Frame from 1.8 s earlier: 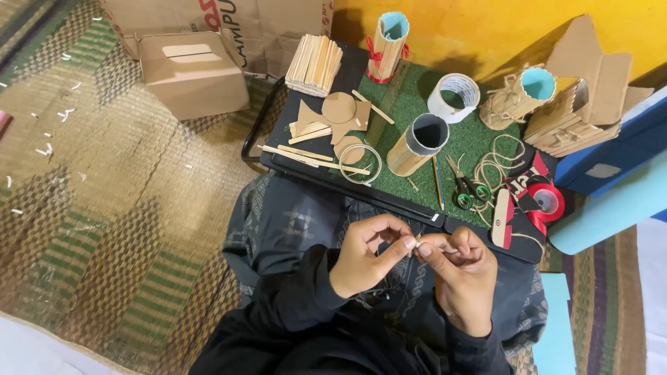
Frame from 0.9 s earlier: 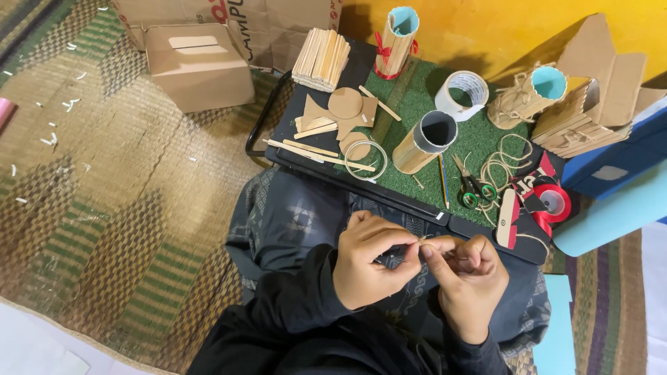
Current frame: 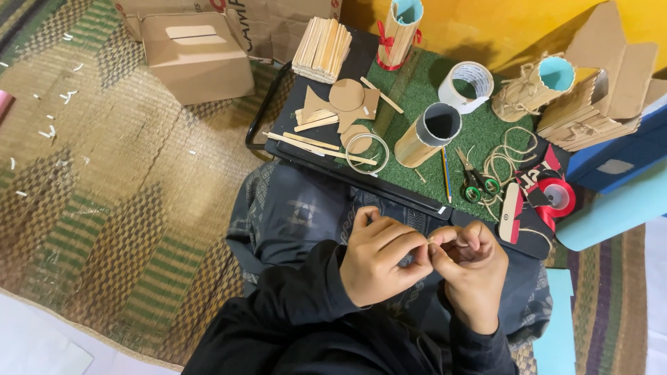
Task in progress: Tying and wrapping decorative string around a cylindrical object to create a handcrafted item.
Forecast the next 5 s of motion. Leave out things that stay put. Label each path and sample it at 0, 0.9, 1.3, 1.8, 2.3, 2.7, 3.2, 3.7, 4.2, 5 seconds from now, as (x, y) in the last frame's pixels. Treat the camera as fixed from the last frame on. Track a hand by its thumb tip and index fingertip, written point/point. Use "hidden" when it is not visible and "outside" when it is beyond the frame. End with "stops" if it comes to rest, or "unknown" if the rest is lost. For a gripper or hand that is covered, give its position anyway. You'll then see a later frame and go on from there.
small twine bow: (429, 244) (430, 235) (434, 234) (432, 234) (431, 234) (430, 230) (421, 235) (425, 225) (423, 226) (426, 232)
left hand: (420, 241)/(422, 245) (422, 247)/(422, 234) (426, 239)/(429, 230) (424, 241)/(425, 232) (424, 241)/(424, 232) (418, 238)/(422, 229) (416, 239)/(414, 228) (420, 239)/(418, 227) (417, 236)/(415, 224) (420, 240)/(419, 230)
right hand: (434, 253)/(466, 250) (438, 251)/(477, 252) (439, 249)/(474, 249) (439, 246)/(477, 253) (436, 248)/(477, 246) (434, 245)/(476, 247) (419, 244)/(463, 256) (423, 242)/(443, 239) (424, 238)/(430, 229) (425, 242)/(432, 236)

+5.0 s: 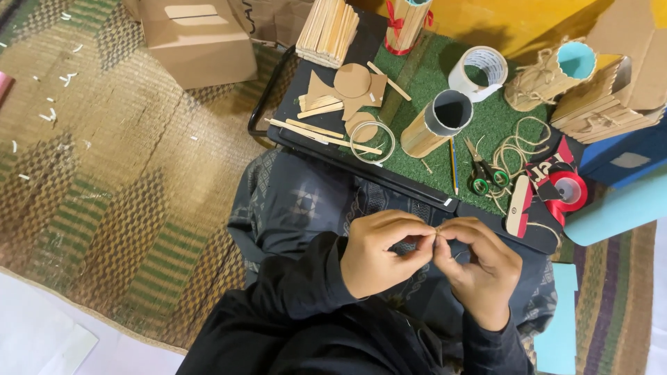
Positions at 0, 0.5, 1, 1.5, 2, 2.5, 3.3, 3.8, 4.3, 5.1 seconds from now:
small twine bow: (436, 231) (431, 232) (438, 233) (430, 234) (432, 226) (425, 219) (423, 220) (426, 221) (424, 217) (433, 170)
left hand: (429, 241)/(429, 231) (426, 238)/(425, 229) (423, 240)/(432, 233) (425, 234)/(428, 227) (426, 227)/(431, 218) (415, 220)/(427, 212) (415, 227)/(425, 213) (412, 221)/(418, 204) (414, 205)/(432, 183) (428, 149)/(438, 124)
right hand: (433, 241)/(442, 235) (428, 238)/(440, 235) (438, 239)/(446, 234) (443, 236)/(445, 229) (450, 227)/(444, 222) (451, 226)/(443, 223) (449, 227)/(442, 222) (440, 227)/(451, 224) (465, 193)/(468, 178) (432, 179)/(431, 175)

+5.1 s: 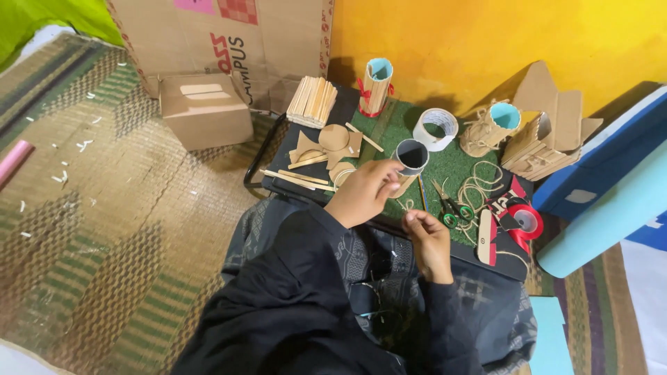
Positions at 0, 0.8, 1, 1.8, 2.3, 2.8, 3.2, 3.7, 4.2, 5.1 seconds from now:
small twine bow: (407, 206) (405, 182) stops
left hand: (398, 185)/(403, 165) (406, 175)/(394, 124) (404, 177)/(400, 133) (400, 176)/(400, 142) (400, 177)/(399, 143) (401, 178)/(399, 145) (401, 179)/(399, 147) (402, 178)/(400, 145) (401, 178)/(402, 145) (403, 183)/(395, 142)
right hand: (407, 214)/(406, 211) (405, 185)/(408, 182) (402, 186)/(405, 183) (400, 186)/(402, 184) (401, 186)/(402, 184) (401, 185)/(402, 187) (400, 185)/(404, 187) (400, 183)/(409, 186) (400, 184)/(414, 180) (435, 207)/(445, 197)

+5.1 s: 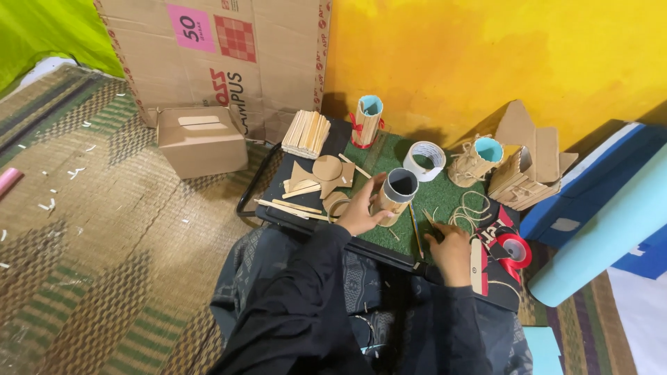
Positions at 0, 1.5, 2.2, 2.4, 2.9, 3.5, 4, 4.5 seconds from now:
small twine bow: (394, 211) (394, 211) (393, 211) (398, 208) (399, 231) (395, 248) (393, 255) (392, 257)
stick-covered tube with grey rim: (394, 197) (394, 197) (393, 195) (396, 210) (397, 231) (393, 249) (390, 256) (388, 260)
green-handled scissors: (435, 224) (417, 229) (417, 230) (415, 233) (415, 263) (406, 272) (400, 282) (402, 283)
left hand: (393, 214)/(385, 174) (390, 212)/(380, 179) (397, 221)/(387, 178) (392, 227)/(391, 186) (390, 249)/(388, 201) (382, 271)/(380, 221) (382, 278)/(378, 225) (380, 281)/(376, 228)
right hand: (425, 236)/(434, 226) (407, 227)/(405, 220) (410, 227)/(405, 221) (410, 230)/(404, 225) (415, 264)/(415, 250) (414, 275)/(410, 265) (405, 286)/(400, 278) (405, 286)/(399, 275)

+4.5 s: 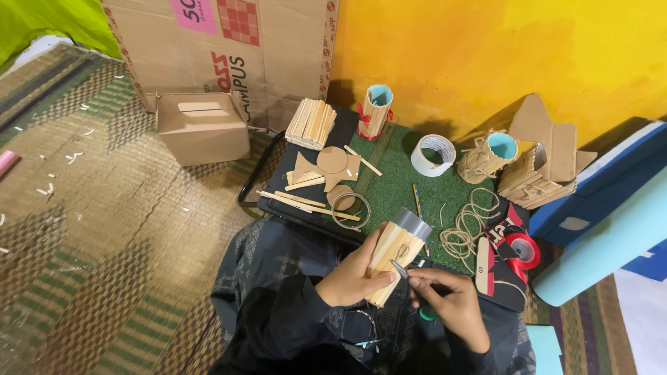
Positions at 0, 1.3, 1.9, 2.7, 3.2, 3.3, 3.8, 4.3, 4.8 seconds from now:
small twine bow: (401, 254) (394, 255) (394, 260) (397, 226) (407, 233) (408, 232) (402, 231) (413, 247) (413, 260)
stick-covered tube with grey rim: (397, 257) (390, 261) (389, 262) (397, 233) (402, 235) (401, 234) (401, 237) (405, 251) (407, 262)
green-handled scissors: (413, 283) (425, 257) (423, 256) (438, 237) (438, 237) (439, 237) (446, 239) (471, 266) (459, 269)
left hand: (388, 278)/(385, 224) (388, 258)/(374, 235) (387, 257)/(371, 234) (388, 219)/(381, 203) (409, 229)/(389, 202) (408, 227)/(389, 201) (397, 232)/(390, 207) (405, 248)/(402, 222) (407, 263)/(407, 227)
right hand: (413, 284)/(407, 272) (403, 262)/(412, 252) (407, 261)/(410, 251) (420, 234)/(427, 225) (413, 230)/(427, 225) (415, 231)/(428, 225) (446, 236)/(444, 223) (466, 263)/(472, 258) (448, 265)/(453, 261)

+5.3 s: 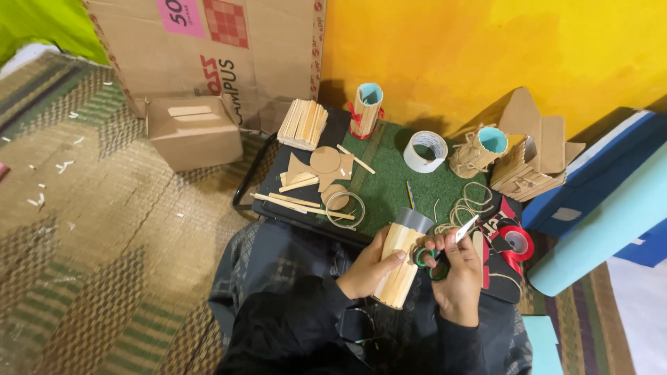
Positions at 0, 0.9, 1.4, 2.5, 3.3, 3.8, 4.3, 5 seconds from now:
small twine bow: (406, 257) (404, 254) (388, 214) (400, 221) (394, 220) stops
stick-covered tube with grey rim: (401, 258) (399, 256) (386, 218) (402, 204) (397, 203) stops
green-handled scissors: (447, 247) (449, 253) (479, 245) (444, 231) (439, 225) stops
left hand: (400, 257)/(401, 226) (398, 254)/(398, 225) (381, 221)/(381, 193) (395, 217)/(396, 181) (362, 263)/(366, 258) (360, 265)/(366, 262) stops
right hand: (454, 235)/(448, 235) (447, 243)/(448, 244) (481, 241)/(487, 230) (443, 240)/(447, 233) (386, 287)/(383, 284) (438, 221)/(439, 217) (479, 254)/(482, 250) (465, 246)/(465, 246)

